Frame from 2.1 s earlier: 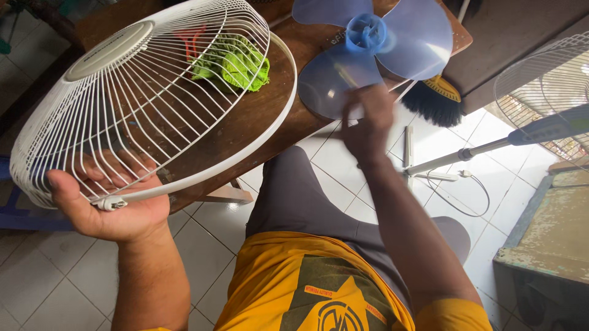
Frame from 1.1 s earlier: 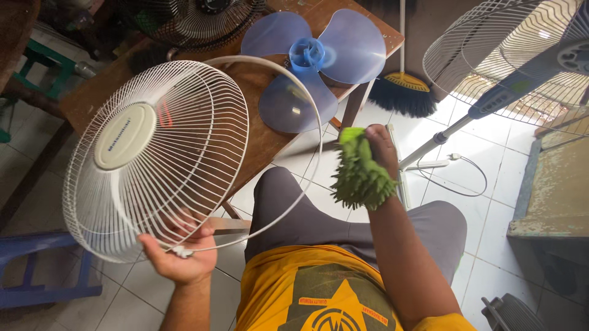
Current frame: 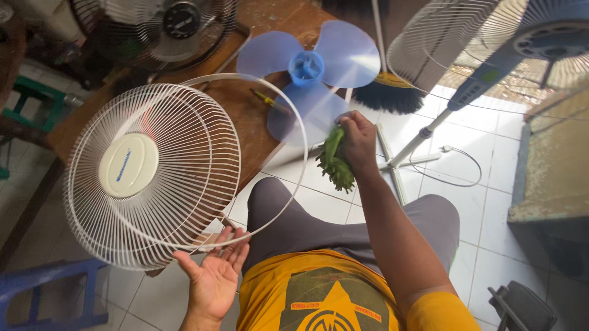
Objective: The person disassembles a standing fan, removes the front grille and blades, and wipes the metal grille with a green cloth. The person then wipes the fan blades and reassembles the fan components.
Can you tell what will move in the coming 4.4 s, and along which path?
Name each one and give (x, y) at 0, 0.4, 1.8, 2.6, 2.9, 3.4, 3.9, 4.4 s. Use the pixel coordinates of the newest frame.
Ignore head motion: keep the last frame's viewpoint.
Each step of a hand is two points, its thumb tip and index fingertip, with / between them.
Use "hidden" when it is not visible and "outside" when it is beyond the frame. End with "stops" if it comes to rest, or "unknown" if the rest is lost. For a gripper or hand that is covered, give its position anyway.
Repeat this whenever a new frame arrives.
white front fan grille with cream badge and rim ring: (152, 175) (161, 174) (212, 151) stops
green microfiber cloth: (335, 161) (361, 168) (311, 182) (432, 183) (528, 159) (513, 150) (501, 147) (509, 168)
blue three-blade fan propeller: (306, 70) (340, 76) (241, 102) (263, 94) stops
white wire rear fan grille with open hub: (515, 51) (515, 51) (515, 51) (515, 51) (515, 51) (531, 69) stops
blue plastic grille lock nut: (555, 48) (555, 48) (555, 48) (555, 48) (555, 48) (542, 73) (549, 74) (556, 77)
left hand: (175, 252)/(230, 231) (195, 243)/(226, 226) (255, 184)/(264, 166) (388, 187)/(390, 157) (476, 79)/outside (495, 31)/(487, 18) (504, 27)/(499, 15) (504, 34)/(501, 19)
right hand: (346, 117)/(340, 123) (378, 130)/(367, 132) (295, 139)/(288, 142) (469, 145)/(445, 139) outside/(537, 86) outside/(527, 68) (554, 72)/(525, 83) (567, 98)/outside

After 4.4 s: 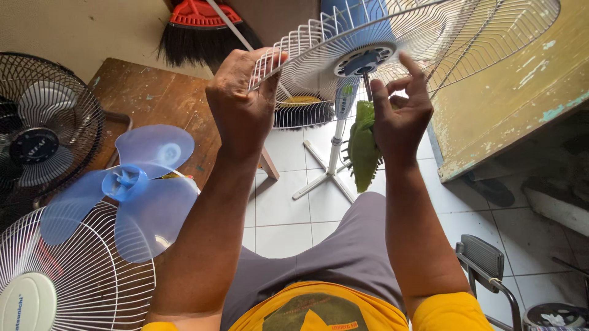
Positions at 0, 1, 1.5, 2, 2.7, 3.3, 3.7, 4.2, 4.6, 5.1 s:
green microfiber cloth: (364, 147) (357, 149) (343, 141) (351, 113) (346, 132) (339, 139) (334, 146) (330, 150) (344, 143) (340, 147)
left hand: (285, 60)/(278, 49) (289, 61)/(284, 54) (285, 61)/(281, 52) (288, 63)/(283, 54) (289, 66)/(285, 55) (293, 68)/(287, 59) (291, 70)/(285, 58) (291, 73)/(286, 61) (290, 77)/(286, 66) (286, 76)/(282, 67)
right hand: (372, 79)/(394, 60) (391, 55)/(355, 69) (394, 65)/(359, 78) (356, 74)/(385, 70) (378, 70)/(368, 74) (345, 77)/(384, 70) (359, 71)/(383, 70) (349, 74)/(383, 70) (358, 72)/(384, 70) (343, 77)/(385, 67)

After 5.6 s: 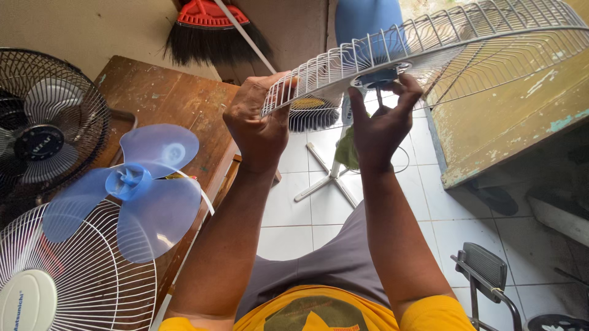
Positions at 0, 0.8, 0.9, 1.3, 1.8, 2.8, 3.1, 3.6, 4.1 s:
green microfiber cloth: (347, 150) (346, 145) (352, 139) (351, 140) (348, 145) (394, 268) (361, 259) (297, 224) (245, 175)
white wire rear fan grille with open hub: (388, 64) (391, 63) (391, 59) (391, 60) (404, 78) (357, 224) (323, 210) (314, 204) (286, 192)
blue plastic grille lock nut: (377, 78) (379, 76) (383, 71) (381, 72) (385, 93) (392, 234) (345, 220) (264, 185) (205, 135)
left hand: (295, 81)/(288, 70) (293, 82)/(285, 73) (292, 82)/(286, 72) (292, 82)/(284, 74) (293, 90)/(287, 80) (285, 237)/(284, 227) (277, 251)/(277, 230) (269, 232)/(273, 222) (255, 226)/(263, 220)
right hand: (359, 84)/(399, 77) (360, 76)/(400, 70) (365, 72)/(393, 70) (363, 75)/(393, 68) (362, 96)/(404, 86) (400, 253)/(384, 214) (351, 235)/(341, 206) (268, 199)/(267, 173) (212, 146)/(213, 117)

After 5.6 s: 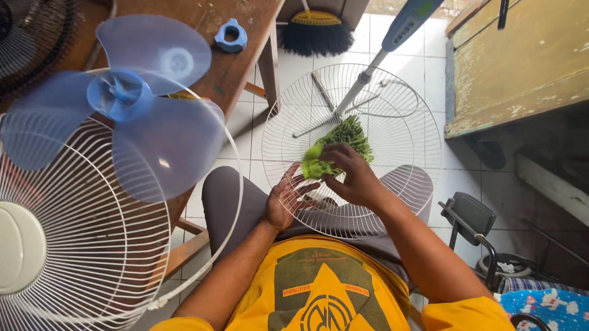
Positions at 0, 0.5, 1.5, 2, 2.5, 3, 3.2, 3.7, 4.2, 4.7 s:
green microfiber cloth: (336, 147) (349, 160) (442, 121) (320, 167) (411, 148) (309, 200) (330, 184) (309, 188) (342, 189) (340, 151)
white wire rear fan grille with open hub: (352, 152) (354, 161) (358, 154) (370, 153) (349, 146) (341, 156) (342, 155) (354, 150) (355, 152) (352, 162)
left hand: (281, 182)/(298, 165) (287, 187)/(303, 165) (287, 190)/(307, 156) (295, 196)/(311, 159) (266, 179)/(290, 148) (274, 174)/(292, 153) (277, 176)/(282, 146) (283, 175)/(300, 162) (292, 183)/(293, 142) (288, 175)/(289, 148)
right hand: (321, 173)/(320, 160) (348, 174)/(350, 164) (434, 132)/(436, 124) (308, 184)/(309, 176) (416, 150)/(411, 148) (300, 214)/(299, 215) (347, 175)/(336, 168) (299, 200)/(299, 195) (369, 165)/(343, 160) (331, 164)/(335, 151)

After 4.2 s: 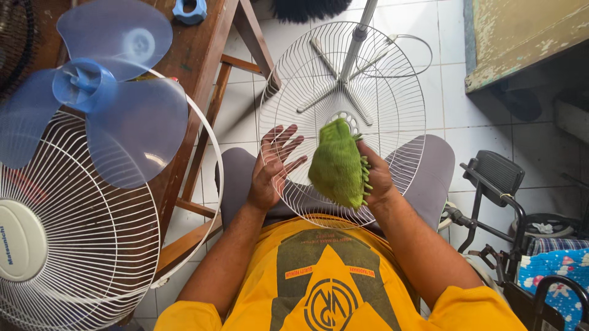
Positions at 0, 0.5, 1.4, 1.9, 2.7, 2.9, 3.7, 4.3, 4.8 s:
green microfiber cloth: (338, 165) (331, 126) (351, 116) (297, 187) (294, 170) (318, 191) (286, 167) (321, 159) (321, 191)
white wire rear fan grille with open hub: (342, 124) (342, 136) (368, 138) (354, 119) (345, 130) (331, 136) (361, 121) (358, 127) (348, 116)
left hand: (279, 165)/(279, 123) (275, 157)/(277, 130) (283, 162)/(301, 139) (275, 177)/(293, 143) (252, 156)/(279, 136) (268, 164)/(271, 130) (283, 180)/(297, 145) (286, 177)/(285, 134) (270, 150)/(279, 117)
right hand: (361, 136)/(336, 136) (324, 142)/(326, 127) (342, 127)/(341, 120) (296, 185)/(292, 177) (296, 191)/(292, 179) (325, 190)/(310, 183) (284, 178)/(282, 163) (317, 177)/(316, 162) (326, 198)/(314, 185)

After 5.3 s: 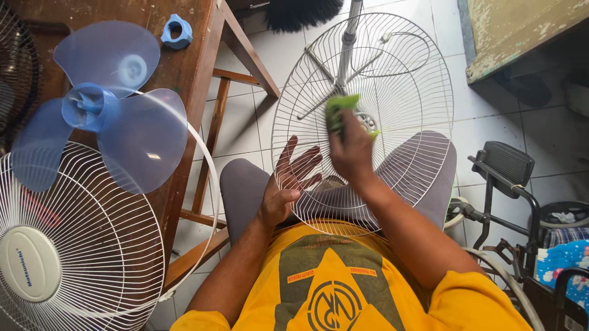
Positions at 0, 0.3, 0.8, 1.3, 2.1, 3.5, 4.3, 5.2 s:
green microfiber cloth: (342, 115) (287, 153) (291, 209) (379, 93) (286, 194) (308, 211) (289, 170) (341, 133)
white wire rear fan grille with open hub: (363, 125) (356, 123) (343, 130) (352, 131) (350, 131) (343, 139) (367, 130) (377, 139)
left hand: (300, 194)/(298, 141) (282, 196)/(300, 159) (260, 163)/(277, 140) (289, 189)/(293, 147) (245, 173)/(287, 148) (265, 152)/(274, 137) (257, 162)/(301, 159) (300, 206)/(301, 144)
right hand: (332, 122)/(332, 114) (281, 173)/(283, 164) (291, 225)/(288, 215) (371, 98)/(376, 92) (287, 214)/(286, 206) (310, 225)/(308, 219) (286, 189)/(286, 183) (333, 142)/(330, 139)

